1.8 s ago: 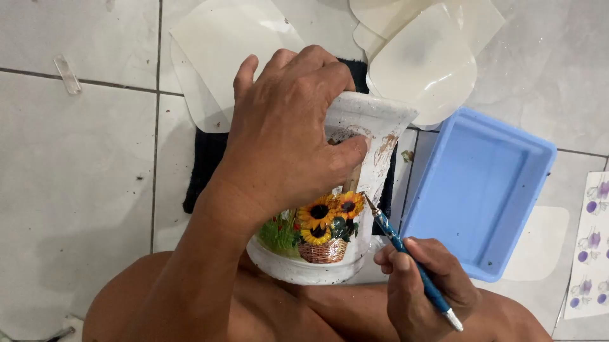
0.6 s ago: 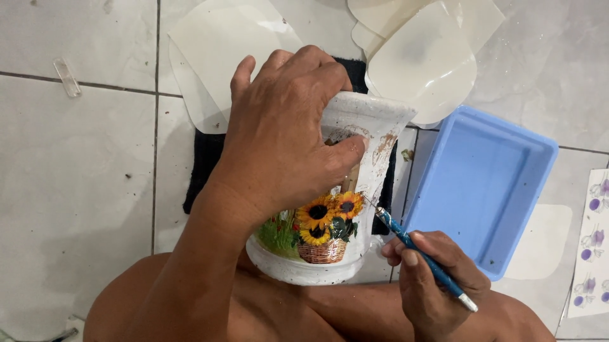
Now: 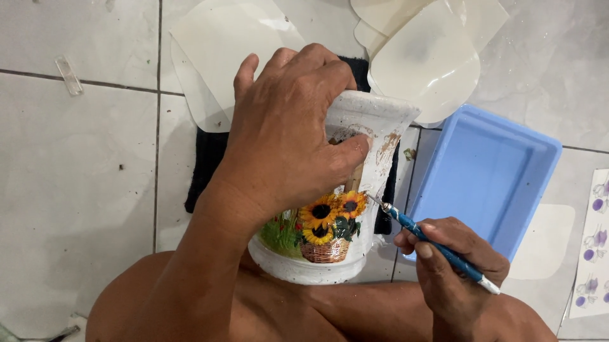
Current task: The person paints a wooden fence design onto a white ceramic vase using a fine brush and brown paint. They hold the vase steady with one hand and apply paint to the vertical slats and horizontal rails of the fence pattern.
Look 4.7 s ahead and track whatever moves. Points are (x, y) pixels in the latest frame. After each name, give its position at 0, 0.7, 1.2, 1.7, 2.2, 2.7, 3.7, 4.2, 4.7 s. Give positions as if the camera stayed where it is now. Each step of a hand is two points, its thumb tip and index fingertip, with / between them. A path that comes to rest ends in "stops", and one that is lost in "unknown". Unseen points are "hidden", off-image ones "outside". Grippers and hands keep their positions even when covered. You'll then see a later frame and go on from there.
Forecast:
blue-handled craft knife: (434, 245) (404, 276) (388, 277) (399, 278) (397, 279) (396, 281) (380, 288) (377, 292) (447, 295)
right hand: (423, 247)/(426, 230) (395, 266)/(399, 253) (383, 275)/(389, 261) (393, 270)/(398, 258) (390, 265)/(395, 253) (391, 264)/(395, 253) (378, 279)/(361, 311) (387, 315)/(367, 302) (436, 289)/(442, 274)

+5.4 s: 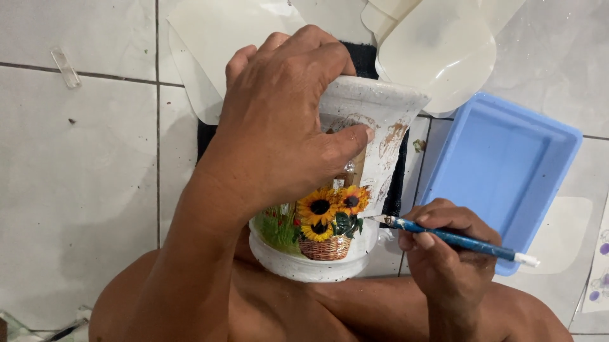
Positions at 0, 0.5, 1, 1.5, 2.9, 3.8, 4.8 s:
blue-handled craft knife: (451, 239) (469, 203) (465, 202) (464, 201) (457, 198) (438, 273) (417, 289)
right hand: (421, 234)/(421, 224) (422, 206)/(420, 204) (417, 204)/(415, 204) (416, 204)/(415, 202) (422, 200)/(420, 197) (414, 253)/(413, 248) (398, 264)/(402, 255)

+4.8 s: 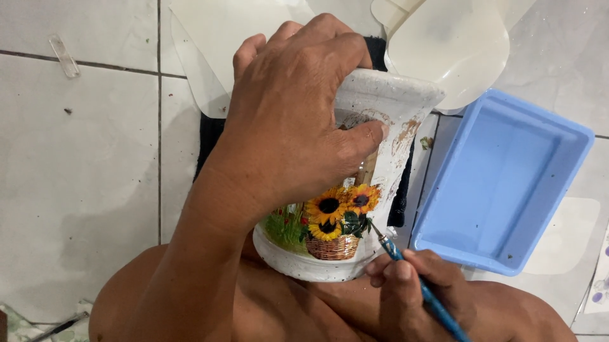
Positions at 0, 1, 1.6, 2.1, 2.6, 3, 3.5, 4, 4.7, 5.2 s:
blue-handled craft knife: (425, 292) (431, 286) (407, 300) (420, 295) (443, 286) (441, 280) (444, 277) (446, 270) stops
right hand: (406, 265)/(410, 256) (377, 254)/(375, 246) (387, 285)/(370, 284) (374, 295)/(354, 281) (421, 271)/(420, 262) (420, 265)/(418, 256) (427, 263)/(424, 255) (428, 252)/(423, 246) stops

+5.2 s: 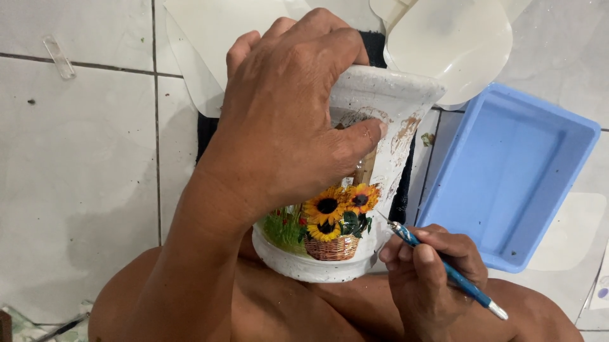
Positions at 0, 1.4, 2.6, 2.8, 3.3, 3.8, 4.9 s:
blue-handled craft knife: (442, 265) (487, 221) (478, 212) (513, 212) (493, 208) (457, 226) (475, 224)
left hand: (377, 124)/(357, 88) (375, 125)/(355, 96) (376, 125)/(354, 97) (378, 123)/(356, 93) (390, 113)/(346, 76) (368, 80)/(336, 81) (368, 87)/(320, 109)
right hand: (424, 250)/(421, 241) (442, 214)/(440, 208) (438, 209)/(434, 205) (478, 208)/(473, 203) (439, 202)/(436, 195) (406, 217)/(406, 210) (422, 214)/(417, 210)

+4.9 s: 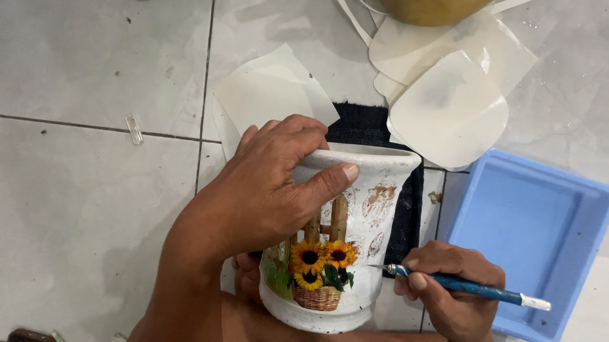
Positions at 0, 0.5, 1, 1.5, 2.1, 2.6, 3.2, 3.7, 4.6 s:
blue-handled craft knife: (460, 285) (454, 276) (466, 272) (455, 271) stops
right hand: (411, 272)/(408, 268) (411, 263)/(408, 263) (428, 256)/(425, 251) (415, 256)/(411, 254) (417, 256)/(412, 252) (420, 255)/(415, 247) (417, 253)/(412, 246) (417, 255)/(412, 247) (424, 253)/(417, 244)

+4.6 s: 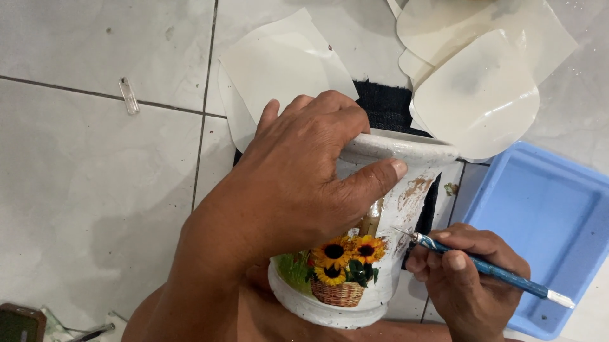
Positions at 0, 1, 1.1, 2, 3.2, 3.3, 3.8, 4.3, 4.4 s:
white ceramic vase with sunflower design: (349, 230) (350, 230) (350, 230) (346, 230) (346, 217) (344, 217) (347, 226) (357, 227) (357, 227)
blue-handled craft knife: (483, 267) (488, 260) (491, 259) (497, 259) (541, 314) (539, 316) (539, 320) (512, 302) (507, 295)
left hand: (395, 167)/(347, 169) (394, 166)/(350, 167) (394, 164)/(350, 168) (397, 155)/(358, 170) (389, 173)/(394, 156) (395, 162)/(399, 145) (413, 126)/(402, 133) (479, 47)/(480, 36) (486, 25)/(492, 28)
right hand: (451, 251)/(441, 241) (464, 248)/(451, 234) (467, 247)/(454, 234) (464, 242)/(451, 230) (515, 279)/(501, 273) (512, 283)/(499, 278) (515, 288)/(497, 280) (489, 275)/(473, 268) (482, 269)/(466, 262)

